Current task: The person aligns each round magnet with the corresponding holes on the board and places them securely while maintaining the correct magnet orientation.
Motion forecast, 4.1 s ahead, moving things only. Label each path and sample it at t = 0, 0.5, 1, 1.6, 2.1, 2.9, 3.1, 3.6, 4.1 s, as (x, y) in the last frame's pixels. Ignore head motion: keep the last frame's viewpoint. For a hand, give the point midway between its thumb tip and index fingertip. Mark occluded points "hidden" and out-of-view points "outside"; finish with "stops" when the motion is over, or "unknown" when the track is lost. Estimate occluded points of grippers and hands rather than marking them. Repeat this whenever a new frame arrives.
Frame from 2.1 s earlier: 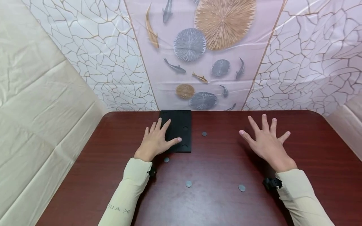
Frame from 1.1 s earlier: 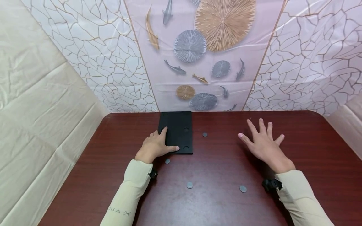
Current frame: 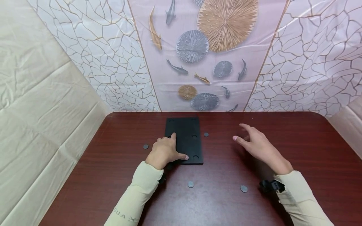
black board with six round holes: (183, 139) (186, 144) (189, 148) (192, 153) (196, 156) (200, 159) (202, 161) (204, 161) (205, 158)
round gray magnet: (191, 185) (191, 185) (191, 185) (191, 186) (194, 190) (202, 201) stops
left hand: (184, 144) (186, 148) (189, 154) (191, 155) (182, 143) (180, 142) (180, 146) (180, 152) (179, 155)
right hand: (239, 130) (223, 142) (214, 160) (216, 163) (220, 162) (230, 162) (236, 162) (240, 155) (237, 148)

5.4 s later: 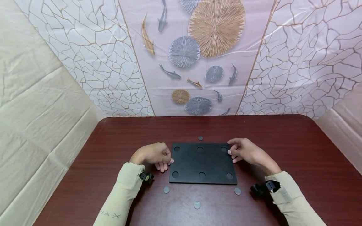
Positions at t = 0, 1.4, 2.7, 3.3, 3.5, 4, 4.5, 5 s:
left hand: (174, 163) (175, 161) (155, 138) (145, 148) (145, 151) stops

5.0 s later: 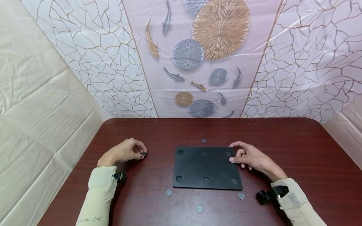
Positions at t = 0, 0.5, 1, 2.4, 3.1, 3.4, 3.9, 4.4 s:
round gray magnet: (144, 154) (146, 152) (146, 150) (155, 142) (159, 140) (163, 140) (167, 140) (169, 140)
left hand: (148, 155) (149, 153) (150, 151) (160, 144) (165, 141) (168, 141) (172, 141) (174, 141)

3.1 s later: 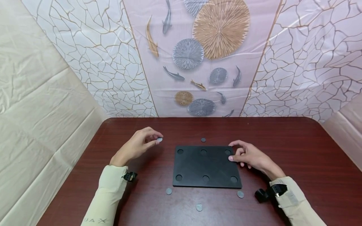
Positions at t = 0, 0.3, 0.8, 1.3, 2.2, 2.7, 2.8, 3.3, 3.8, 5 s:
round gray magnet: (159, 139) (163, 139) (167, 138) (169, 139) (175, 148) (177, 150) stops
left hand: (165, 140) (168, 139) (172, 140) (174, 140) (180, 148) (181, 150) stops

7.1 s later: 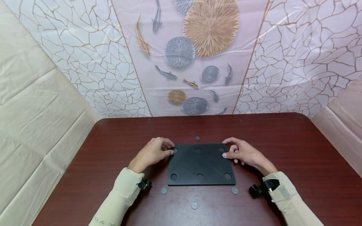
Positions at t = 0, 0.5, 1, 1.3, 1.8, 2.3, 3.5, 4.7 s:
round gray magnet: (164, 191) (164, 191) (164, 191) (164, 191) (164, 191) (164, 190) (162, 186) (163, 180)
left hand: (177, 150) (172, 151) (168, 169) (166, 178) (166, 186) (166, 189) (163, 184) (166, 179)

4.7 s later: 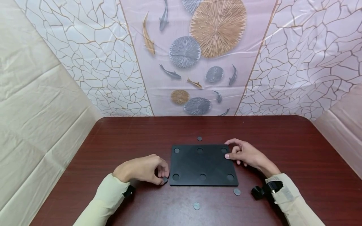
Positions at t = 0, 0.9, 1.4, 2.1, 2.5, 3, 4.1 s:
round gray magnet: (165, 180) (166, 173) (168, 171) (173, 174) stops
left hand: (168, 179) (170, 172) (172, 171) (178, 174) stops

